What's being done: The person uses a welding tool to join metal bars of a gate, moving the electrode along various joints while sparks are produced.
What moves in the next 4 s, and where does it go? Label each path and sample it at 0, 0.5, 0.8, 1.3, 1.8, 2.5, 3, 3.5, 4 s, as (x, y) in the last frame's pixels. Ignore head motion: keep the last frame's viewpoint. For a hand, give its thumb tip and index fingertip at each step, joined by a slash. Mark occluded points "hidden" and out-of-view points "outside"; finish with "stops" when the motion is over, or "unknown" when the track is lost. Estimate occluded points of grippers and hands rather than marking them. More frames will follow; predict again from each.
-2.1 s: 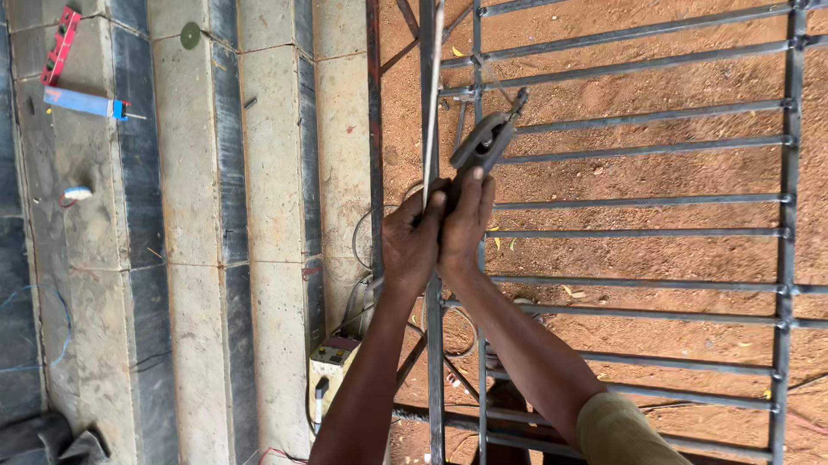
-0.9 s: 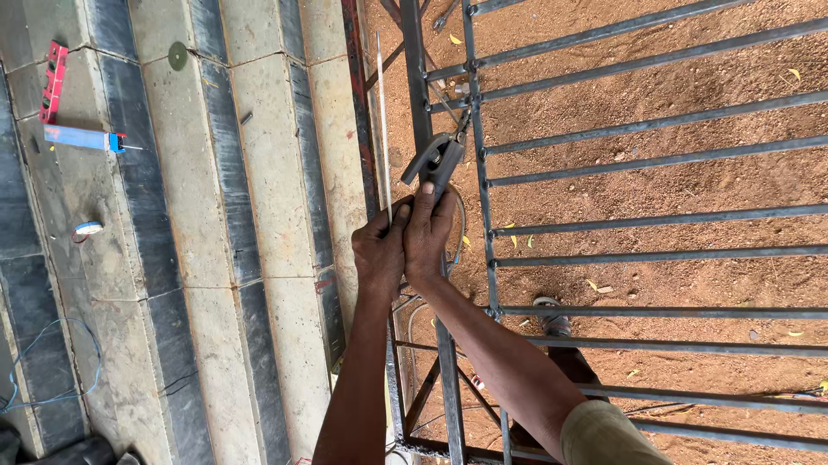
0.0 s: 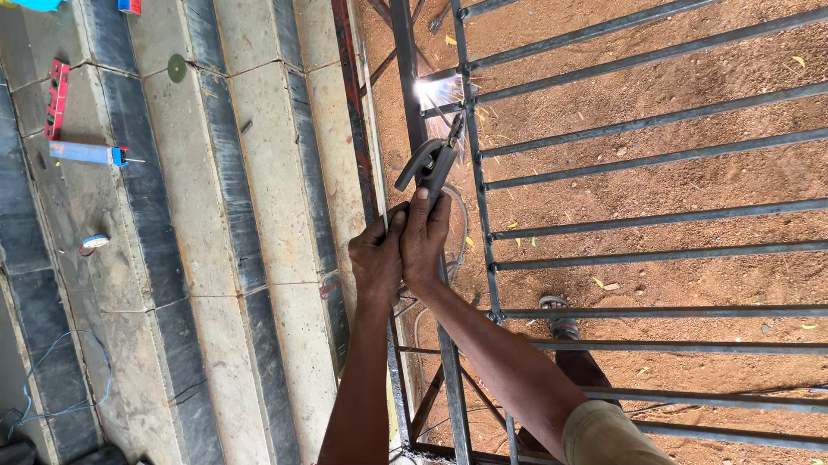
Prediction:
black welding electrode holder: (432, 168) (433, 168) (433, 168) (437, 172) (433, 169) (433, 168) (437, 204) stops
long pale welding rod: (378, 142) (379, 140) (380, 140) (382, 142) (380, 141) (380, 142) (385, 171) stops
left hand: (400, 217)/(405, 207) (400, 215)/(406, 207) (401, 215)/(405, 206) (403, 219)/(407, 208) (401, 216)/(404, 205) (401, 214)/(403, 204) (402, 243)/(401, 230) stops
right hand: (423, 193)/(414, 201) (422, 192)/(415, 200) (423, 191)/(415, 200) (427, 196)/(417, 202) (423, 191)/(414, 199) (421, 191)/(413, 199) (424, 224)/(417, 229) stops

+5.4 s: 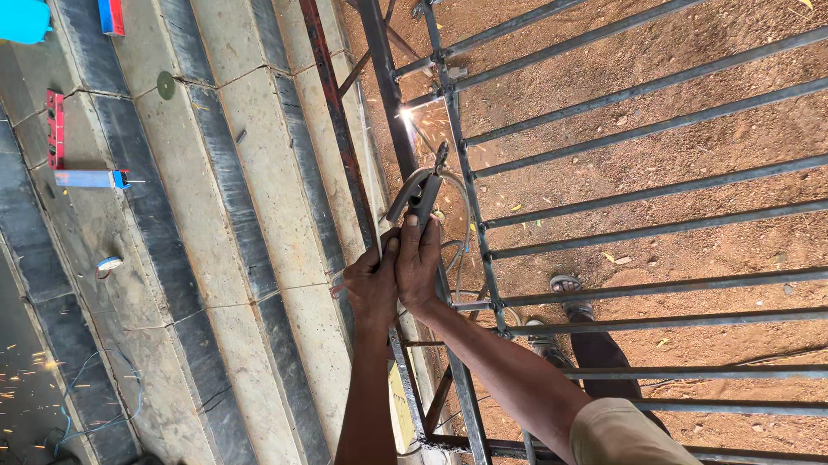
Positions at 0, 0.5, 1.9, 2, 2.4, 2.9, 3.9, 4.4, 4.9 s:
black welding electrode holder: (422, 196) (426, 197) (422, 195) (421, 195) (420, 194) (427, 210) (486, 433) (480, 429) (477, 423)
long pale welding rod: (367, 171) (373, 173) (369, 170) (368, 170) (367, 170) (384, 179) (447, 416) (442, 371) (434, 368)
left hand: (393, 244)/(393, 230) (394, 245)/(394, 233) (392, 241)/(391, 229) (392, 240)/(390, 229) (392, 239)/(392, 226) (392, 257)/(390, 246) outside/(451, 458) (451, 442)/(456, 422) (447, 439)/(453, 417)
right hand: (411, 218)/(406, 227) (414, 223)/(406, 230) (411, 217)/(405, 226) (411, 218)/(405, 225) (411, 215)/(404, 222) (407, 232)/(408, 230) (470, 456)/(468, 452) (469, 448)/(467, 438) (466, 440)/(464, 433)

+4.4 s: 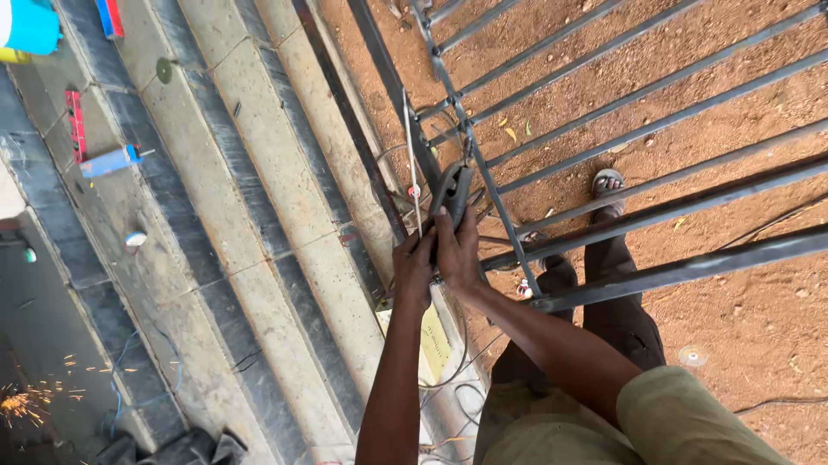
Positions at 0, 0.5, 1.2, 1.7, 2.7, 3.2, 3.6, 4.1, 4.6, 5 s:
right hand: (443, 214)/(443, 214) (437, 203)/(439, 210) (436, 203)/(438, 206) (435, 203)/(438, 208) (438, 205)/(439, 209) (435, 201)/(437, 210) (440, 205)/(436, 208) (437, 202)/(438, 208) stops

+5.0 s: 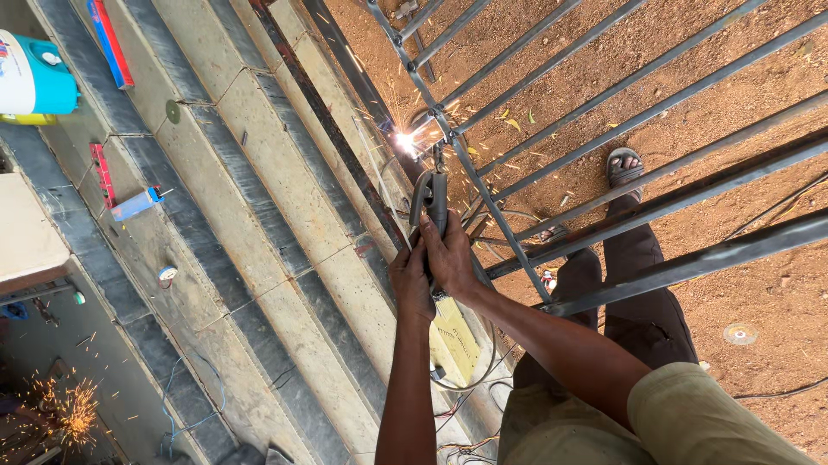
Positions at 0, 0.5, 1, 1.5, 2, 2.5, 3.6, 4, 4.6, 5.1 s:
black welding electrode holder: (431, 201) (432, 202) (424, 198) (425, 196) (423, 192) (424, 196) (445, 224) (444, 220) (445, 220) (453, 223)
long pale welding rod: (387, 181) (385, 182) (378, 182) (379, 180) (377, 184) (377, 188) (403, 208) (400, 201) (401, 205) (407, 198)
left hand: (419, 238)/(426, 226) (420, 238)/(426, 228) (413, 233)/(418, 220) (415, 235)/(418, 222) (413, 235)/(418, 222) (414, 238)/(419, 223) (432, 262)/(436, 248) (432, 260)/(437, 246) (433, 259)/(437, 244) (435, 259)/(443, 248)
right hand: (425, 217)/(430, 222) (426, 220)/(432, 222) (416, 214)/(426, 220) (415, 212)/(425, 221) (415, 215)/(425, 219) (417, 220)/(426, 218) (436, 245)/(443, 246) (436, 240)/(441, 241) (436, 238)/(440, 239) (441, 245)/(441, 242)

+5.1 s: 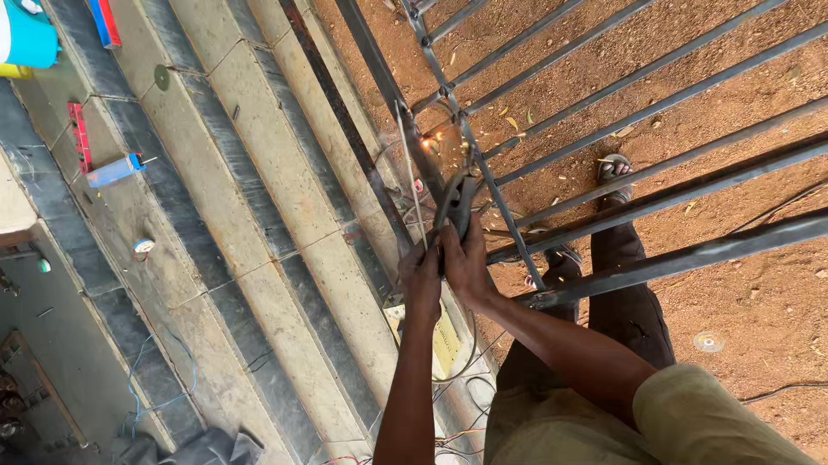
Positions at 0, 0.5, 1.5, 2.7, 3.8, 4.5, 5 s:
black welding electrode holder: (458, 203) (451, 197) (449, 197) (447, 196) (457, 205) outside outside
long pale welding rod: (411, 176) (405, 181) (404, 181) (402, 183) (408, 183) (396, 276) (430, 285)
left hand: (435, 239)/(443, 230) (434, 237)/(438, 225) (432, 238)/(435, 227) (430, 236)/(435, 223) (430, 244)/(436, 233) (419, 323)/(431, 324) (466, 324)/(474, 320)
right hand: (445, 224)/(444, 222) (441, 217)/(442, 221) (441, 220)/(440, 217) (435, 215)/(440, 212) (446, 220)/(446, 219) outside outside

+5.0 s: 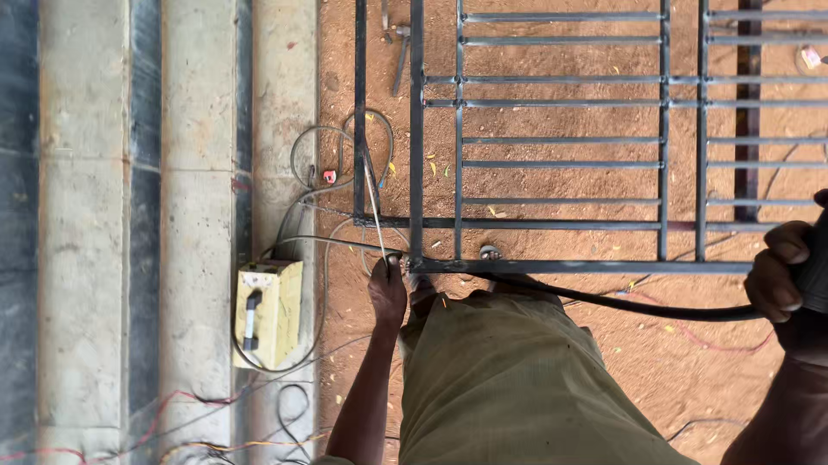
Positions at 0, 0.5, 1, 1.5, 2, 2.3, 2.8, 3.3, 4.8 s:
black welding electrode holder: (815, 258) (728, 156) (718, 165) (569, 182) (493, 191) (477, 196) (465, 198) (464, 196) (470, 201)
long pale welding rod: (375, 216) (373, 287) (443, 225) (445, 235) (416, 289) (441, 228) (449, 182) (454, 173) (466, 174)
left hand: (393, 259)/(396, 263) (425, 301)/(434, 302) (503, 282)/(511, 281) (482, 293)/(487, 297) (481, 305)/(480, 307) (497, 256)/(508, 275) (510, 198)/(470, 207) (517, 194)/(468, 203) (522, 200)/(472, 206)
right hand: (809, 219)/(787, 255) (734, 181)/(715, 175) (740, 192)/(679, 168) (774, 117)/(737, 95) (512, 193)/(485, 178) (495, 205)/(465, 186) (484, 198)/(459, 192) (481, 196)/(454, 193) (499, 202)/(460, 194)

